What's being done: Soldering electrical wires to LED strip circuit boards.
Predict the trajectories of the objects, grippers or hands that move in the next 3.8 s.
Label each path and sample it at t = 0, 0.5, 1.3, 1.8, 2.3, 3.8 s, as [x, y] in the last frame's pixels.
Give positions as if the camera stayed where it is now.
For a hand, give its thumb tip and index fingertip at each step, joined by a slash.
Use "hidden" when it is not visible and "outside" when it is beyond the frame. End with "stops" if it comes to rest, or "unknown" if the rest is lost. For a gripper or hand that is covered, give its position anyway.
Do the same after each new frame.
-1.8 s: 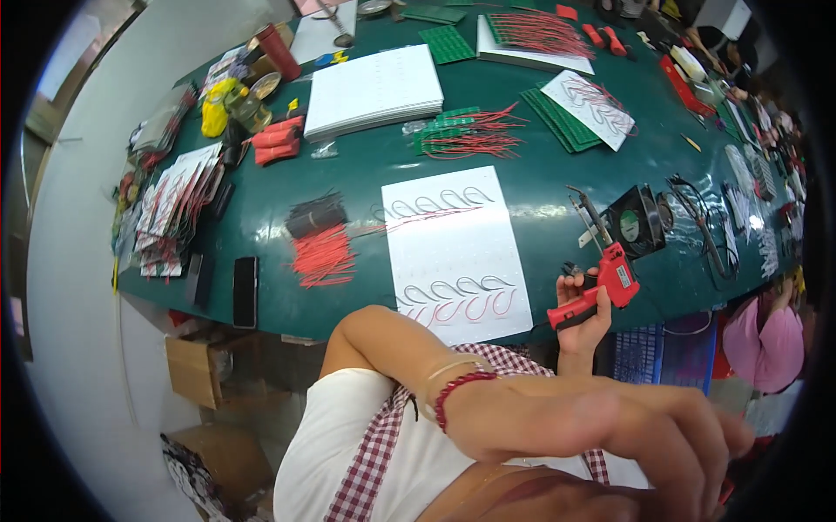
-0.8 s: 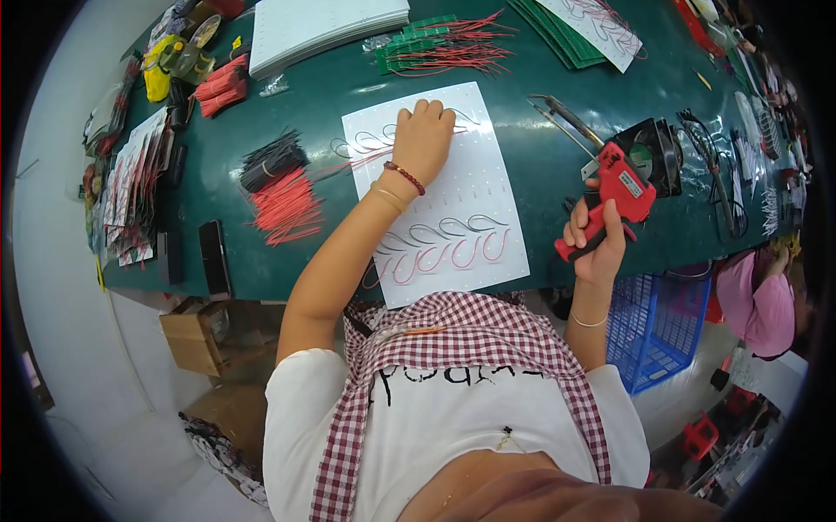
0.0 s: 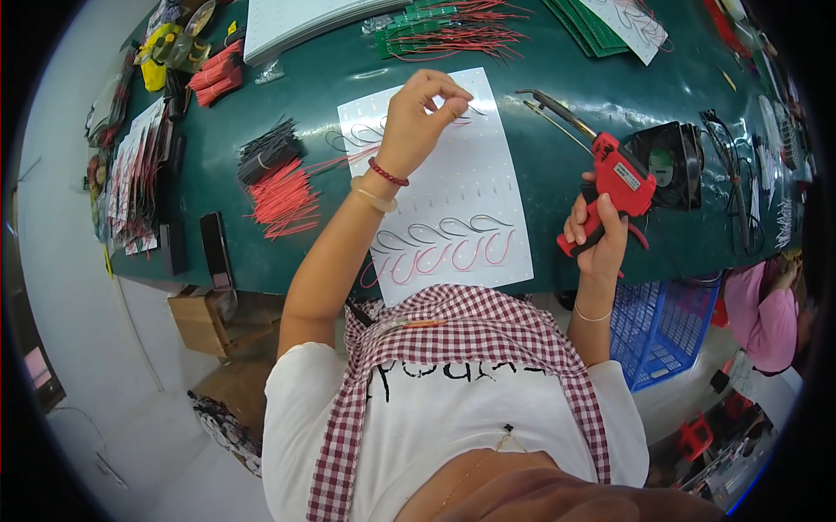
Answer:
red soldering gun: [619, 176] [597, 175] [595, 171] [588, 173] [582, 172] [610, 177]
left hand: [466, 107]/[470, 100] [468, 130]/[464, 127] [466, 120]/[463, 113] [476, 130]/[473, 126] [474, 119]/[474, 117] [504, 202]/[494, 150]
right hand: [605, 195]/[587, 174] [580, 195]/[570, 179] [579, 191]/[569, 177] [570, 193]/[562, 184] [564, 193]/[559, 188] [590, 197]/[583, 182]

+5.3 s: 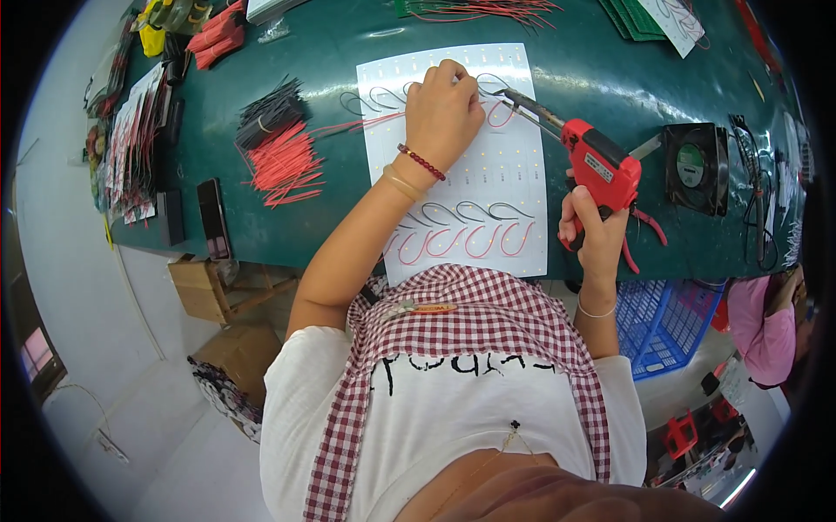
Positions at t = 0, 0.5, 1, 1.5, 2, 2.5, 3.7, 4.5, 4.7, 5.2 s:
red soldering gun: [600, 164] [598, 165] [594, 160] [615, 164] [621, 164] [631, 170] [564, 153] [571, 157] [586, 159] [563, 156]
left hand: [470, 103]/[470, 99] [471, 102]/[470, 100] [472, 100]/[472, 98] [471, 99]/[470, 97] [500, 173]/[483, 119] [384, 119]/[380, 112] [433, 106]/[431, 104] [436, 104]/[434, 102] stops
right hand: [575, 186]/[572, 181] [575, 187]/[570, 179] [574, 183]/[568, 179] [592, 183]/[582, 170] [599, 185]/[589, 169] [609, 192]/[597, 172] [542, 180]/[537, 171] [545, 182]/[539, 175] [562, 181]/[553, 164] [541, 179]/[539, 191]

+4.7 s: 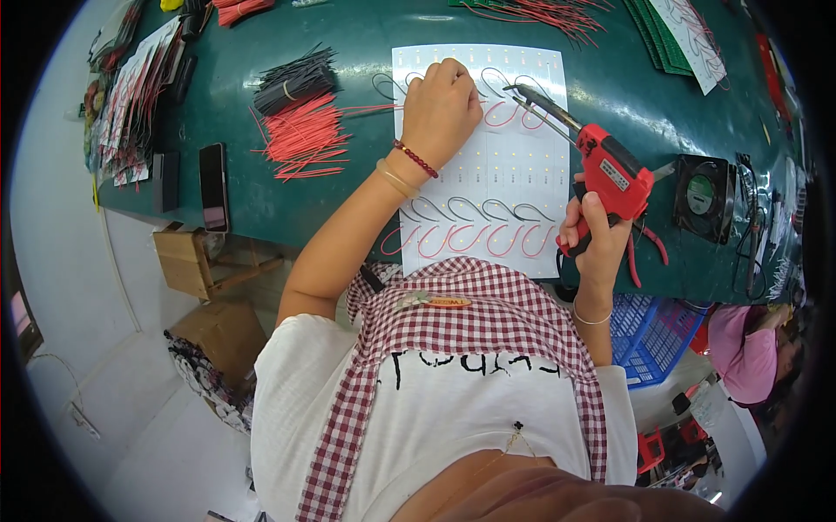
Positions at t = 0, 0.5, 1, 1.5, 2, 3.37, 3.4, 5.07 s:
red soldering gun: [613, 175] [591, 168] [588, 169] [602, 174] [623, 179] [556, 163] [556, 163] [789, 236]
left hand: [470, 98]/[468, 96] [474, 98]/[472, 95] [475, 97]/[472, 94] [473, 97]/[470, 94] [496, 170]/[485, 114] [431, 103]/[429, 103] [430, 103]/[428, 103] [367, 109]/[365, 100]
right hand: [589, 192]/[580, 175] [568, 187]/[564, 199] [564, 190]/[561, 210] [575, 194]/[570, 177] [595, 196]/[591, 180] [532, 189]/[530, 182] [531, 189]/[530, 183] unknown

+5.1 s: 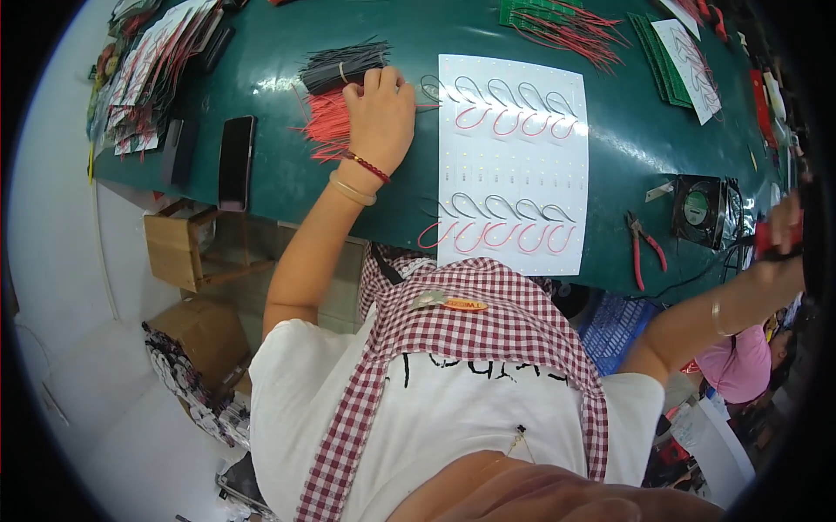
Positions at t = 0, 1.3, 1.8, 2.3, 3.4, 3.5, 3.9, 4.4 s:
red soldering gun: [776, 235] [563, 163] [588, 166] [677, 216] [699, 256] [699, 269] [705, 270] [691, 254]
green circuit board with red and black wires: hidden hidden hidden hidden [523, 31] [530, 31] [489, 154] [489, 154]
left hand: [406, 105]/[407, 97] [446, 108]/[444, 106] [447, 109]/[446, 106] [469, 179]/[454, 125] [522, 26]/[512, 19] [524, 22]/[513, 16] [527, 60]/[522, 43] [526, 24]/[533, 3]
right hand: [802, 218]/[792, 180] [540, 184]/[539, 192] [565, 186]/[558, 177] [660, 225]/[649, 206] [687, 264]/[677, 239] [687, 273]/[678, 250] [693, 274]/[686, 251] [681, 260]/[672, 242]

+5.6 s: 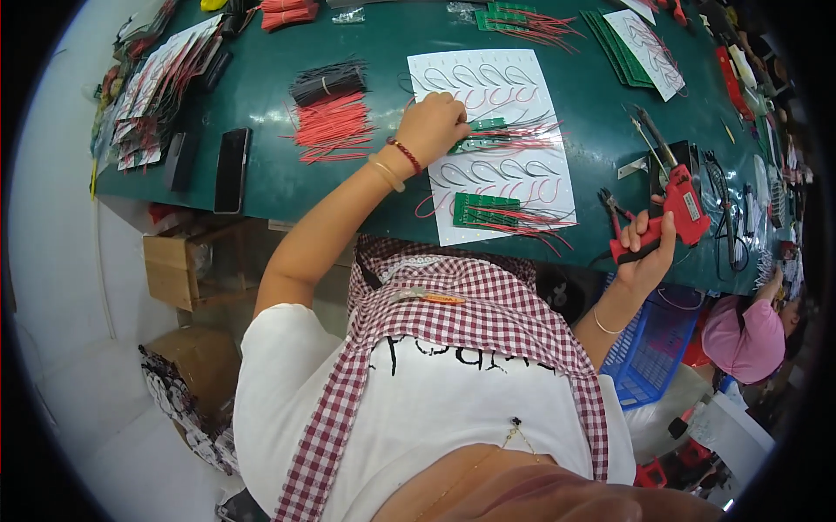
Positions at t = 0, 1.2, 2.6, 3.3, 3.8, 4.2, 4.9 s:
red soldering gun: [683, 206] [670, 178] [524, 93] [519, 128] [516, 130] [512, 133] [533, 129]
green circuit board with red and black wires: [481, 134] [482, 147] [413, 120] stops
left hand: [463, 129]/[456, 120] [459, 146]/[457, 140] [408, 98]/[410, 95] [409, 103]/[404, 105] stops
right hand: [672, 214]/[658, 195] [657, 188]/[642, 174] [504, 106]/[496, 98] [502, 153]/[501, 153] [497, 155]/[500, 161] [495, 156]/[498, 167] [511, 152]/[514, 159]

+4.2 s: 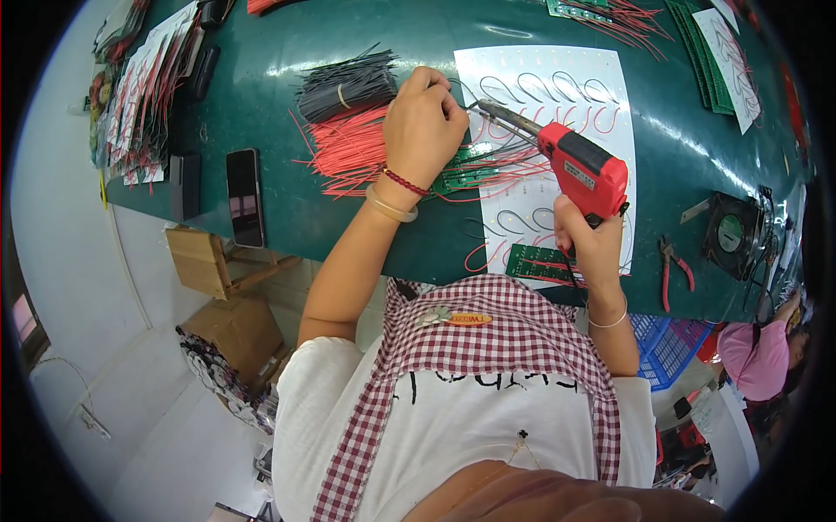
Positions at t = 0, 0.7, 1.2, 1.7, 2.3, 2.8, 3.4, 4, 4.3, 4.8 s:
red soldering gun: [581, 170] [609, 177] [592, 173] [587, 171] [639, 185] [675, 203] [730, 216] [709, 167] [713, 165] [625, 120]
green circuit board with red and black wires: [466, 170] [466, 170] [466, 170] [466, 170] [466, 170] [477, 181] [513, 189] [520, 166] [528, 160] [522, 169]
left hand: [454, 110]/[450, 113] [453, 110]/[449, 107] [460, 110]/[455, 107] [461, 111]/[456, 108] [436, 132]/[440, 121] [455, 173]/[455, 166] [495, 181]/[508, 172] [507, 146]/[511, 138] [509, 164]/[520, 155] [511, 137]/[511, 140]
right hand: [559, 198]/[560, 208] [580, 204]/[580, 209] [567, 202]/[567, 205] [564, 203]/[562, 201] [607, 209]/[605, 191] [644, 222]/[638, 199] [704, 228]/[690, 196] [688, 182]/[668, 157] [689, 177]/[670, 155] [606, 131]/[588, 111]

